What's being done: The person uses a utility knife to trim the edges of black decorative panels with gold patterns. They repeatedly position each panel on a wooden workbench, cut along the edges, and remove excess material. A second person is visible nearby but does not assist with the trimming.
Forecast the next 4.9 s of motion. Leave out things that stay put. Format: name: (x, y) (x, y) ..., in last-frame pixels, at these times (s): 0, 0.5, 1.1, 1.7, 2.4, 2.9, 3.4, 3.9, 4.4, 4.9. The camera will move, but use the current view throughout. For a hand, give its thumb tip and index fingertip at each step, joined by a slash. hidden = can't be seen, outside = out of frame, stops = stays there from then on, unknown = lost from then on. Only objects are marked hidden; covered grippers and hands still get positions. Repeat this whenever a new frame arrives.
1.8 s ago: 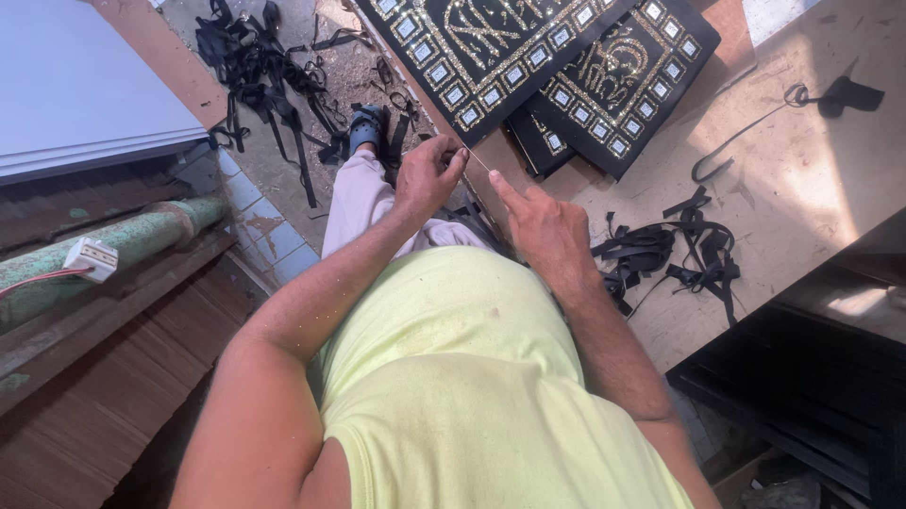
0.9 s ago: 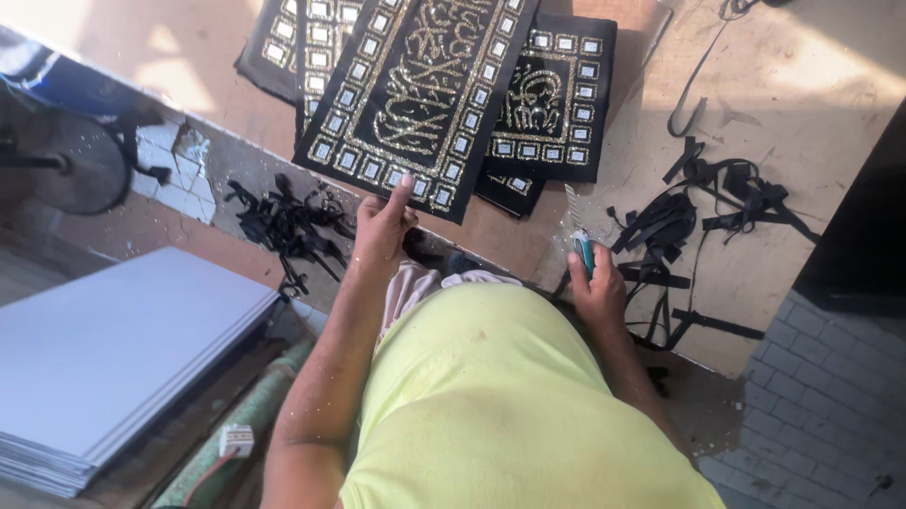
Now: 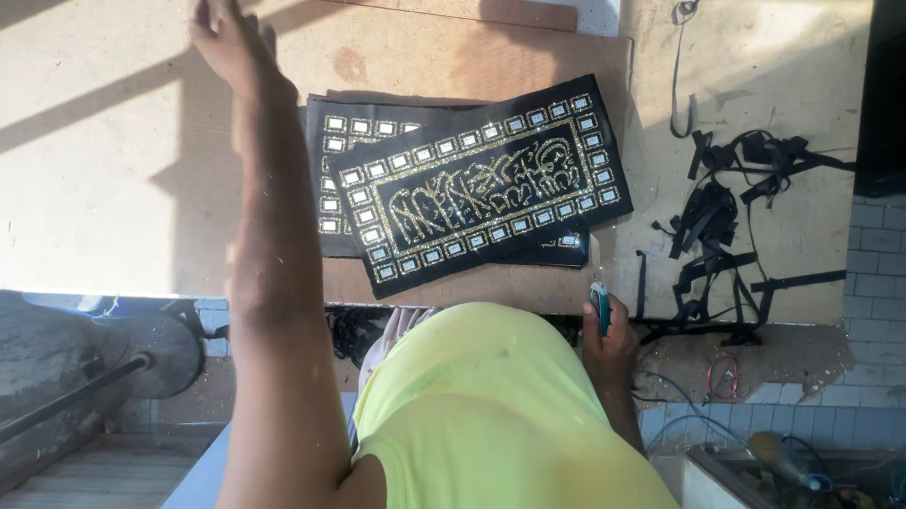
teal utility knife: (600, 303) (587, 266) (554, 251) (522, 237) (320, 189) (540, 238) (560, 259) (354, 265) (319, 280) (312, 276)
black panel with gold calligraphy: (481, 187) (462, 200) (409, 223) (396, 206) (183, 163) (421, 219) (436, 216) (431, 221) (418, 228) (420, 226)
stack of black and gold panels: (446, 184) (446, 184) (446, 184) (337, 203) (154, 148) (108, 170) hidden hidden hidden hidden
left hand: outside (467, 278)/(459, 230) (335, 288)/(285, 274) (262, 252)/(243, 247) (58, 225)/(37, 218) (284, 274)/(285, 266) (299, 278)/(305, 277) (306, 279)/(311, 280) (297, 282)/(305, 281) (305, 277)/(309, 280)
right hand: (586, 306)/(599, 295) (571, 274)/(584, 271) (539, 263)/(550, 257) (510, 246)/(510, 240) (315, 203)/(323, 198) (530, 247)/(531, 249) (555, 271)/(567, 267) (371, 276)/(341, 254) (342, 289)/(310, 276) (332, 283)/(307, 272)

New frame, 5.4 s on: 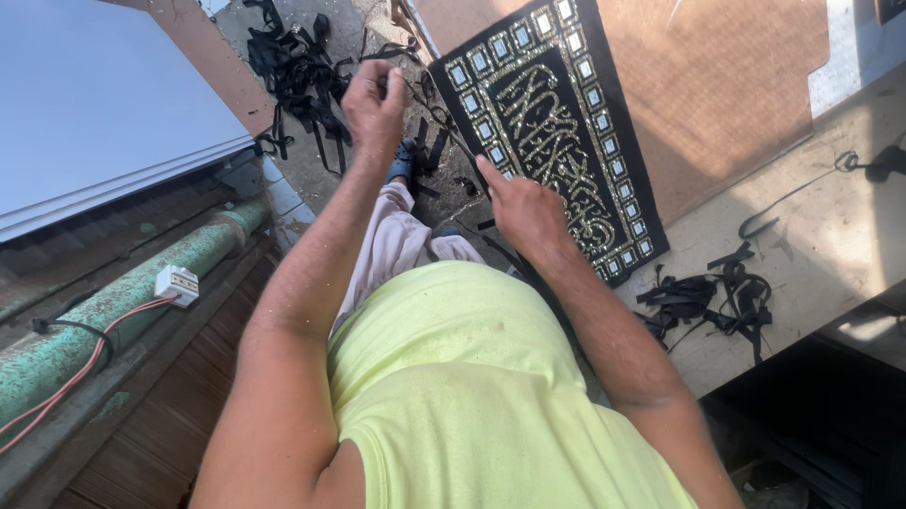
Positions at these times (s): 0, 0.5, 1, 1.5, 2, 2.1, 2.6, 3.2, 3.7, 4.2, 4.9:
teal utility knife: (483, 174) (610, 339) (632, 331) (603, 297) (486, 172) (483, 172) (478, 167) (558, 300) (605, 312) (608, 246) (477, 130)
black panel with gold calligraphy: (549, 148) (558, 118) (579, 101) (613, 122) (620, 138) (619, 132) (612, 128) (635, 134) (622, 111) (593, 138) (577, 154)
black fabric strip: (436, 116) (363, 105) hidden hidden hidden hidden hidden hidden hidden hidden hidden
left hand: (394, 69)/(396, 76) (370, 108)/(344, 73) (535, 160)/(531, 141) (458, 159)/(456, 156) (457, 145)/(459, 148) (456, 146)/(457, 148) (456, 142)/(451, 140) (428, 123)/(425, 126) (554, 218)/(550, 207) (433, 99)/(431, 100) (440, 98)/(443, 102)
right hand: (494, 193)/(484, 160) (610, 359)/(614, 331) (623, 339)/(643, 319) (594, 306)/(614, 285) (489, 200)/(486, 162) (487, 201)/(479, 165) (489, 197)/(477, 158) (564, 324)/(557, 294) (601, 325)/(618, 303) (603, 256)/(620, 237) (486, 160)/(482, 117)

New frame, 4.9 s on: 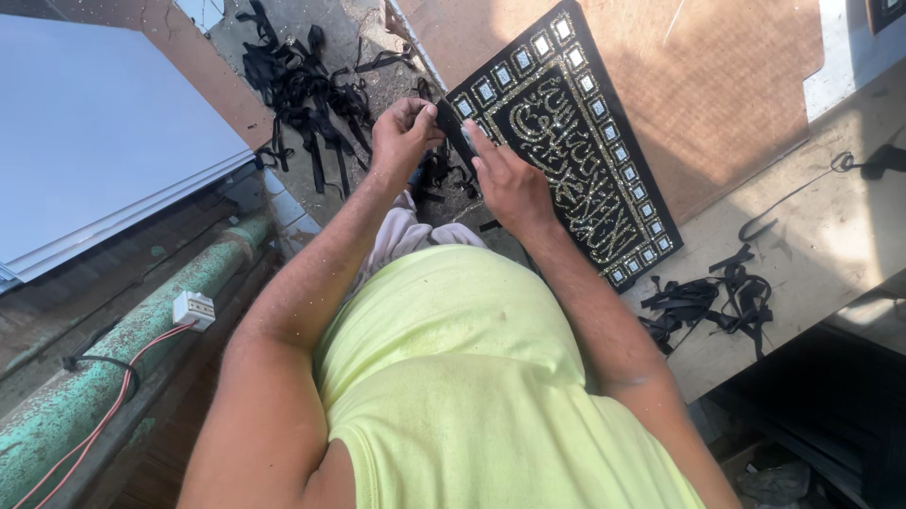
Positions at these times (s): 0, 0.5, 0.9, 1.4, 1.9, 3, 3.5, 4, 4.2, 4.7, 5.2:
teal utility knife: (469, 136) (449, 128) (443, 113) (460, 113) (536, 229) (661, 323) (694, 342) (729, 231) (763, 153) (755, 120) (751, 122)
black panel with gold calligraphy: (563, 158) (552, 152) (552, 150) (550, 134) (565, 139) (623, 89) (743, 80) (654, 38) (653, 37) (661, 32) (656, 28)
black fabric strip: hidden hidden hidden (435, 110) (455, 158) hidden hidden hidden hidden hidden hidden
left hand: (432, 105)/(435, 109) (430, 108)/(432, 111) (430, 103)/(428, 107) (415, 94)/(414, 100) (382, 87)/(384, 94) (530, 196)/(586, 155) (744, 168)/(754, 110) (680, 143)/(761, 81) (660, 152)/(733, 96) stops
right hand: (477, 164)/(473, 123) (464, 155)/(448, 118) (456, 133)/(443, 100) (473, 141)/(462, 101) (543, 243)/(530, 218) (657, 333)/(637, 335) (693, 347)/(681, 334) (722, 233)/(740, 219) (753, 155)/(794, 139) (741, 125)/(778, 104) (741, 129)/(770, 107)

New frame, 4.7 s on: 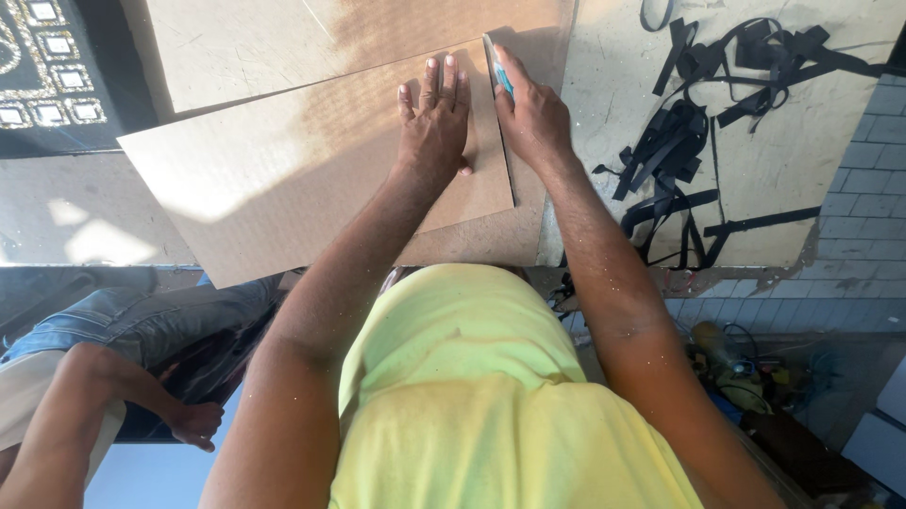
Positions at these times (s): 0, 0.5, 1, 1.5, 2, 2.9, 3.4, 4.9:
teal utility knife: (501, 73) (501, 78) (551, 274) (585, 162) (639, 126) (633, 130) (586, 132) (291, 242)
black panel with gold calligraphy: (323, 160) (319, 158) (327, 152) (316, 172) (134, 113) hidden hidden hidden
black panel with gold calligraphy: (50, 71) (50, 71) (50, 71) (50, 71) (50, 71) outside (256, 35) (337, 68)
thin black fabric sliver: hidden hidden (513, 112) (447, 82) (430, 66) (430, 66) (430, 66) hidden
left hand: (467, 175)/(458, 72) (471, 174)/(462, 70) (477, 174)/(468, 61) (445, 131)/(413, 81) (136, 135)/(149, 124) outside (361, 204)/(356, 162) (297, 222)/(303, 219)
right hand: (497, 89)/(503, 39) (500, 92)/(501, 47) (542, 278)/(549, 247) (541, 178)/(573, 143) (602, 117)/(626, 106) (590, 133)/(603, 123) (546, 146)/(559, 125) (319, 251)/(275, 242)

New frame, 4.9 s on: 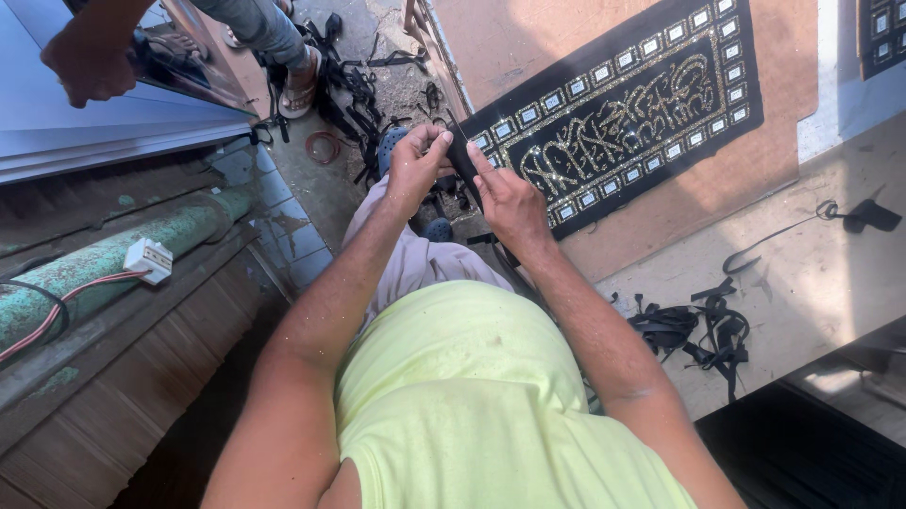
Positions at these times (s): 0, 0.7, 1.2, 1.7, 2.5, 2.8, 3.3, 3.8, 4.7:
teal utility knife: (473, 156) (460, 150) (579, 311) (604, 276) (564, 233) (582, 281) (639, 249) (605, 240) (508, 128)
black panel with gold calligraphy: (612, 127) (606, 136) (630, 146) (612, 111) (626, 119) (625, 111) (627, 132) (606, 173) (593, 168)
left hand: (446, 135)/(448, 138) (449, 140)/(447, 138) (419, 145)/(414, 143) (518, 175)/(517, 175) (535, 217)/(532, 214) (514, 199)/(508, 195) (523, 219)/(508, 212) (484, 97)/(479, 93) (478, 99)/(475, 102)
right hand: (475, 181)/(470, 144) (468, 169)/(455, 138) (579, 327)/(584, 293) (597, 286)/(612, 258) (563, 257)/(556, 225) (593, 299)/(576, 280) (627, 259)/(642, 255) (596, 241)/(618, 226) (518, 157)/(508, 117)

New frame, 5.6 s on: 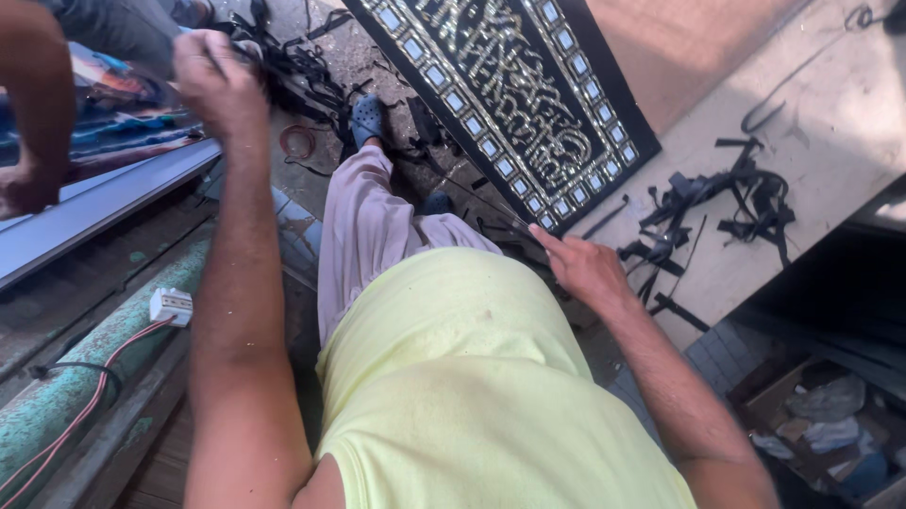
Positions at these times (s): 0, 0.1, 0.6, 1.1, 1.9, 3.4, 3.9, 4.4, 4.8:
teal utility knife: (535, 233) (571, 261) (600, 256) (592, 248) (425, 140) (627, 223) (596, 187) (452, 106) (437, 103)
black panel with gold calligraphy: (510, 78) (510, 78) (489, 37) (549, 40) (558, 52) (602, 22) (566, 111) (555, 110) (546, 107)
left hand: (211, 36)/(217, 47) (173, 33)/(178, 44) (494, 118)/(481, 109) (422, 84)/(410, 71) (397, 117)/(403, 120) (540, 168)/(528, 165) (418, 78)/(416, 81) (407, 86)/(410, 85) (402, 79)/(399, 79)
right hand: (551, 256)/(533, 229) (585, 279)/(566, 255) (599, 275)/(607, 248) (591, 262)/(599, 237) (442, 166)/(419, 132) (618, 230)/(639, 203) (589, 193)/(602, 176) (465, 137)/(453, 92) (458, 131)/(432, 94)

